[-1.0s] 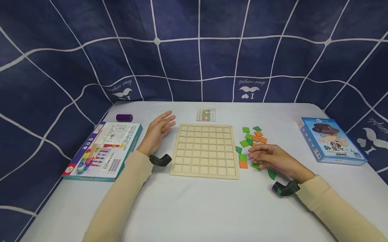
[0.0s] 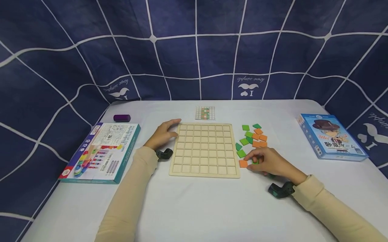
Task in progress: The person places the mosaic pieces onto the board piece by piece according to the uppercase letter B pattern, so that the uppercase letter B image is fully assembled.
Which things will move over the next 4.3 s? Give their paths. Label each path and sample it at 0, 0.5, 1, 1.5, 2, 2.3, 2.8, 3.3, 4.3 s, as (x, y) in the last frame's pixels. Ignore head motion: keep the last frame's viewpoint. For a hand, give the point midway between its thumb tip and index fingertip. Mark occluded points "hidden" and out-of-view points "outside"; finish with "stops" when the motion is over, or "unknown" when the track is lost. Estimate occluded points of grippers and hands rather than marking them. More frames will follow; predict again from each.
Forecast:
orange square tile: (243, 164) (240, 154) (231, 141) (216, 132) (202, 127) (197, 127) (197, 134) stops
right hand: (246, 166) (243, 157) (233, 143) (217, 133) (203, 128) (198, 129) (198, 134) (197, 134) (200, 129)

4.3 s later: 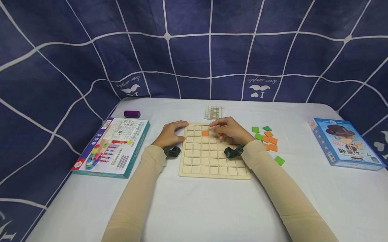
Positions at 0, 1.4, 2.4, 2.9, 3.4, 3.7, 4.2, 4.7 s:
light green square tile: (255, 130) (255, 130) (256, 129) (253, 125) (242, 122) (234, 122) (223, 121) (214, 124)
right hand: (209, 129) (261, 124) (259, 130) (255, 126) (243, 124) (235, 124) (225, 122) (216, 126)

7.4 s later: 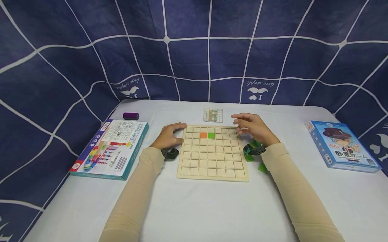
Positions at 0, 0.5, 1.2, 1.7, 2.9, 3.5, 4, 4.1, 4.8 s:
dark green quarter-circle tile: (265, 131) (265, 131) (265, 131) (264, 131) (269, 128) (269, 126) (263, 126) (261, 125) (242, 124)
right hand: (232, 119) (257, 115) (267, 121) (264, 130) (269, 126) (271, 126) (266, 124) (263, 124) (242, 124)

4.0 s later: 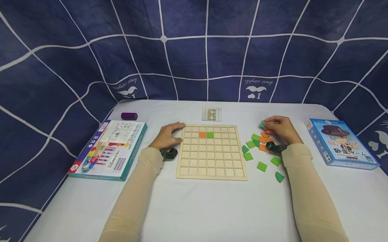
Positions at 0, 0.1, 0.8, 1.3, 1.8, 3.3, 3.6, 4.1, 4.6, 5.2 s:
dark green quarter-circle tile: (262, 124) (260, 124) (241, 123) (230, 126) (220, 132) (217, 135) stops
right hand: (264, 123) (262, 123) (241, 123) (231, 125) (220, 131) (215, 134) (218, 133) (236, 138) (252, 153) (252, 156)

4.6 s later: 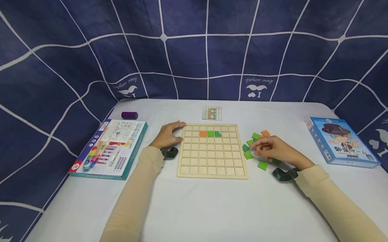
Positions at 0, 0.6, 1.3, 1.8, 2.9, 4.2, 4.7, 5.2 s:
light green square tile: (249, 155) (249, 155) (249, 155) (250, 149) (223, 142) (203, 137) stops
right hand: (253, 152) (253, 155) (253, 157) (255, 152) (225, 143) (204, 138) stops

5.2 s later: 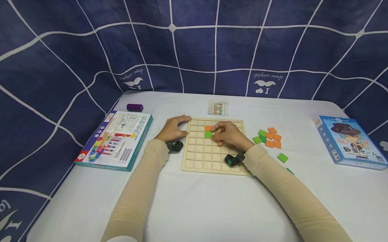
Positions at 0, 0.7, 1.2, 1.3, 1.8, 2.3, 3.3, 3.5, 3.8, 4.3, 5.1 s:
orange square tile: (272, 130) (272, 130) (272, 130) (272, 130) (272, 130) (272, 130) (271, 129) (270, 128) (268, 124) (257, 121) (241, 122)
right hand: (210, 136) (214, 129) (237, 115) (243, 112) (269, 114) (277, 122) (274, 130) (273, 129) (270, 125) (260, 123) (242, 124)

